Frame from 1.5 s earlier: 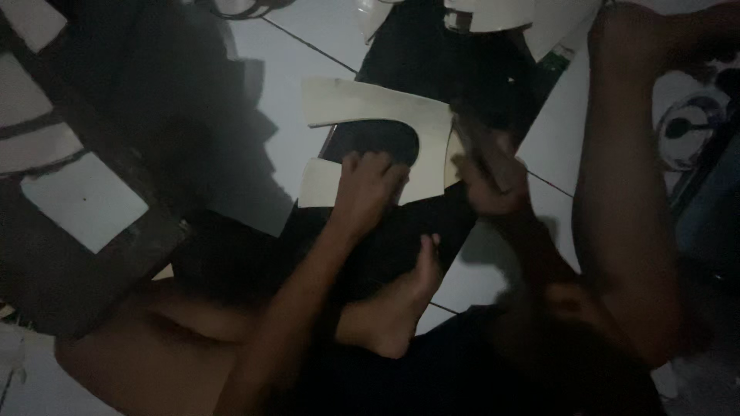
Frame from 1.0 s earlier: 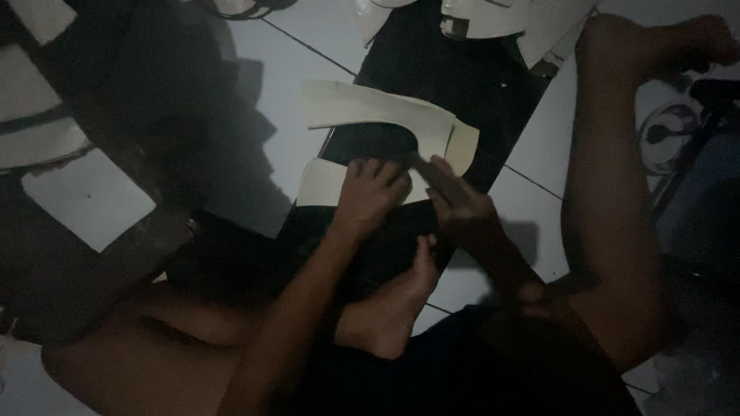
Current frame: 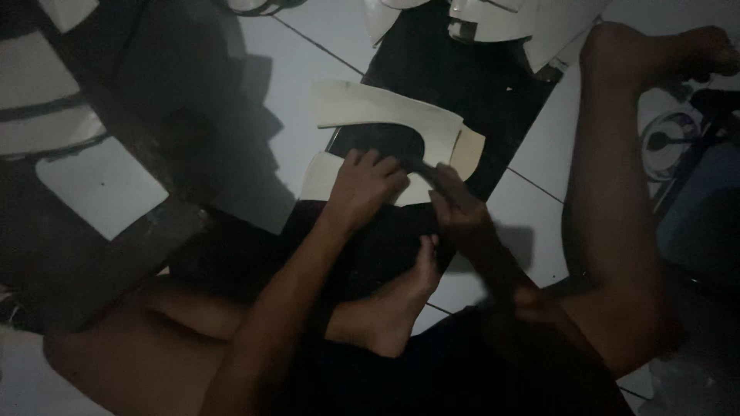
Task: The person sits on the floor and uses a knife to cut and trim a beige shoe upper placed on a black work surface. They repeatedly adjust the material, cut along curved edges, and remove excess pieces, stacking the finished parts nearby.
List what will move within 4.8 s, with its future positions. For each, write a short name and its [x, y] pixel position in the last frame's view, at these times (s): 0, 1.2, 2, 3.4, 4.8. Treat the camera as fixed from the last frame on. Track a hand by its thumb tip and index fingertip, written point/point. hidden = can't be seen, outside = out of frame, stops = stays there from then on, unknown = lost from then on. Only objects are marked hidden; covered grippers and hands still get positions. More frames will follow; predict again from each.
small dark hammer: [445, 188] [421, 190] [420, 189] [390, 194] [366, 191]
left hand: [396, 187]/[401, 181] [376, 187]/[378, 180] [363, 189]/[368, 183] [346, 188]/[347, 185] [340, 185]/[325, 175]
right hand: [432, 193]/[435, 180] [420, 197]/[422, 179] [403, 195]/[407, 169] [383, 203]/[382, 193] [363, 200]/[363, 173]

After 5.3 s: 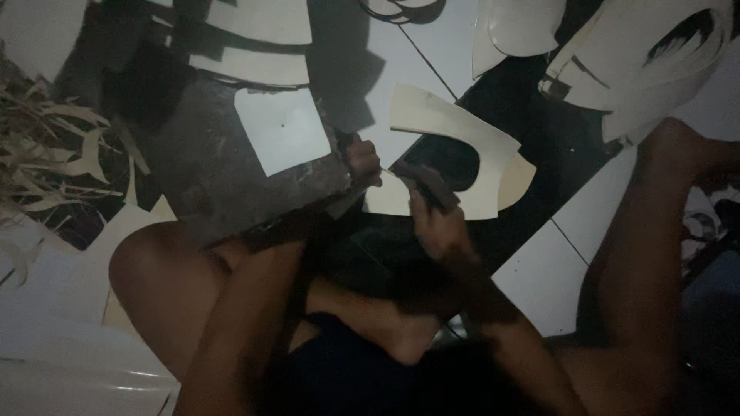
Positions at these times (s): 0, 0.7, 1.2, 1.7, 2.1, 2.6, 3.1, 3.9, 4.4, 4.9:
beige U-shaped shoe upper: [458, 159] [461, 159] [461, 158] [453, 162] [445, 170] [523, 230] [518, 306] [456, 166] [442, 160] [429, 179]
small dark hammer: [428, 185] [415, 191] [409, 184] [470, 213] [542, 238] [546, 243] stops
left hand: [379, 193]/[373, 175] [376, 192]/[371, 171] [375, 191]/[371, 167] [385, 189]/[380, 164] [418, 214]/[430, 188] [488, 275]/[498, 260] [512, 338]/[498, 273] [418, 178]/[438, 161] [422, 160]/[403, 162] [416, 176]/[370, 135]
right hand: [413, 199]/[417, 195] [404, 200]/[400, 173] [394, 190]/[399, 174] [457, 220]/[474, 188] [536, 245]/[542, 240] [532, 248]/[529, 226] [534, 320]/[511, 313] [461, 191]/[471, 171] [460, 174]/[463, 177] [456, 181]/[458, 160]

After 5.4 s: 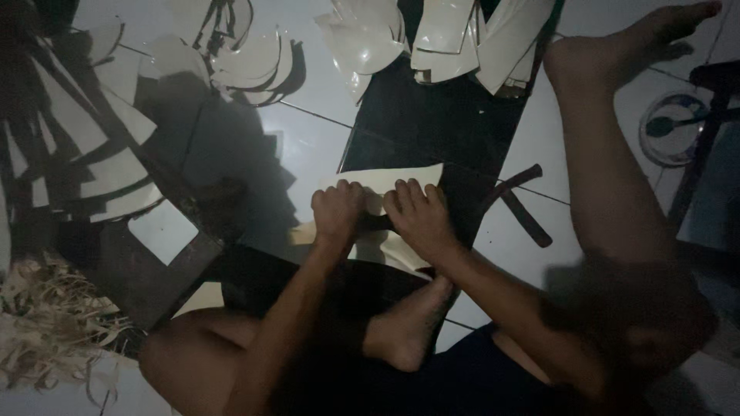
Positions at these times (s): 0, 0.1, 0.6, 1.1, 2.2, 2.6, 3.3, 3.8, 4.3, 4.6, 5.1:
beige U-shaped shoe upper: [370, 217] [370, 216] [374, 227] [377, 222] [377, 231] stops
left hand: [355, 198]/[351, 197] [354, 205]/[351, 202] [383, 203]/[379, 200] [403, 205]/[391, 196] [400, 203]/[389, 201] [399, 205]/[387, 201] [400, 204]/[389, 198] [380, 199]/[373, 202] [369, 205]/[359, 199] [364, 191]/[360, 190] [365, 194]/[356, 188]
right hand: [402, 209]/[398, 195] [406, 213]/[398, 194] [425, 219]/[432, 191] [433, 202]/[444, 187] [427, 216]/[421, 213] [439, 215]/[436, 212] [434, 217]/[429, 211] [430, 217]/[423, 210] [409, 210]/[401, 204] stops

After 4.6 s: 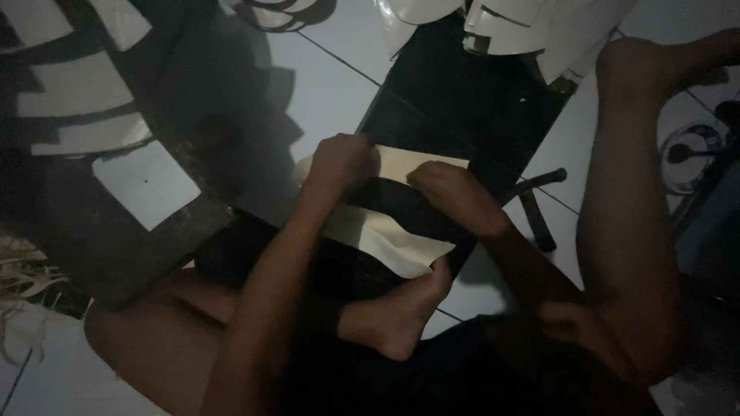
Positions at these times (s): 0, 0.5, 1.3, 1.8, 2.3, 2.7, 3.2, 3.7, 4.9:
beige U-shaped shoe upper: [379, 206] [381, 206] [380, 199] [406, 193] [398, 195] [404, 190] [398, 182] [400, 185] [400, 199]
left hand: [371, 156]/[365, 154] [372, 160]/[360, 150] [374, 149]/[359, 140] [403, 145]/[413, 123] [390, 142]/[390, 135] [394, 133]/[376, 89] [375, 172]/[369, 155] [375, 161]/[359, 156] [406, 166]/[404, 158]
right hand: [421, 186]/[412, 179] [424, 186]/[412, 176] [456, 190]/[469, 159] [442, 180]/[456, 167] [429, 179]/[426, 170] [417, 165]/[407, 159] [415, 189]/[406, 168] [419, 184]/[410, 162] [453, 184]/[455, 171]

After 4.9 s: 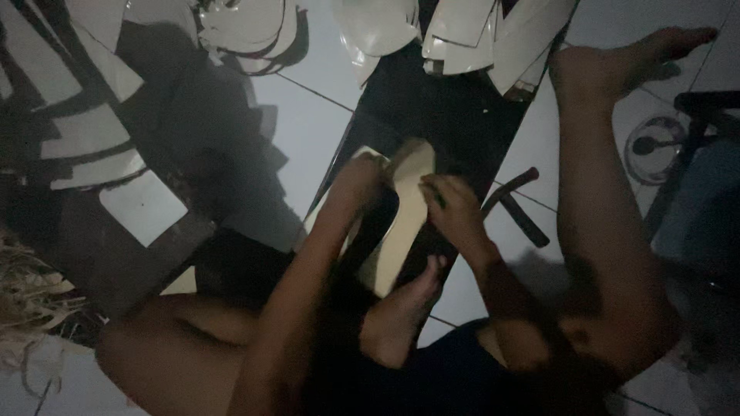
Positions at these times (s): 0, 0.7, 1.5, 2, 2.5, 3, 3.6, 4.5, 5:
beige U-shaped shoe upper: [379, 210] [383, 209] [382, 203] [381, 199] [383, 199] [402, 211] [402, 213] [385, 216] [392, 212]
left hand: [383, 180]/[381, 173] [390, 166]/[386, 167] [391, 178]/[373, 166] [363, 173]/[362, 171] [358, 186]/[346, 183] [392, 183]/[393, 183] [359, 188]/[351, 174] [333, 201]/[316, 180] [328, 188]/[324, 176]
right hand: [425, 192]/[426, 180] [404, 187]/[407, 185] [396, 176]/[391, 166] [393, 177]/[392, 171] [375, 176]/[372, 164] [422, 185]/[441, 166] [406, 187]/[398, 183] [358, 197]/[347, 196] [337, 200]/[342, 193]

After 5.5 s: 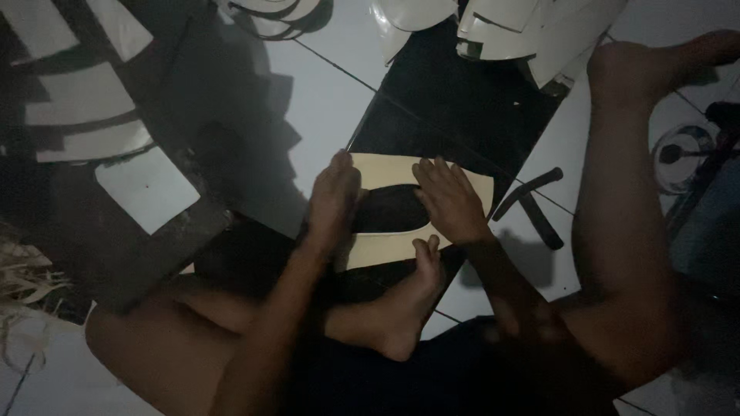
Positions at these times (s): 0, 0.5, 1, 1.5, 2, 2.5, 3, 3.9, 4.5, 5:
beige U-shaped shoe upper: [410, 208] [418, 211] [420, 211] [427, 211] [409, 205] [416, 133] [409, 127] [411, 123] stops
small dark hammer: [533, 209] [533, 209] [533, 209] [533, 209] [521, 202] [501, 201] [450, 218] [463, 230] [480, 162] [495, 137]
left hand: [354, 199]/[358, 174] [339, 181]/[338, 163] [360, 182]/[360, 163] [377, 179]/[372, 147] [353, 161]/[352, 141] [369, 192]/[353, 174] [413, 233]/[424, 206] [418, 238]/[422, 212] [419, 236]/[426, 209] [418, 233]/[427, 204]
right hand: [418, 194]/[416, 166] [356, 204]/[347, 174] [438, 190]/[442, 162] [450, 190]/[463, 160] [530, 214]/[518, 183] [505, 209]/[513, 181] [439, 212]/[438, 204] [657, 20]/outside [462, 138]/[460, 130] [465, 119]/[467, 114]

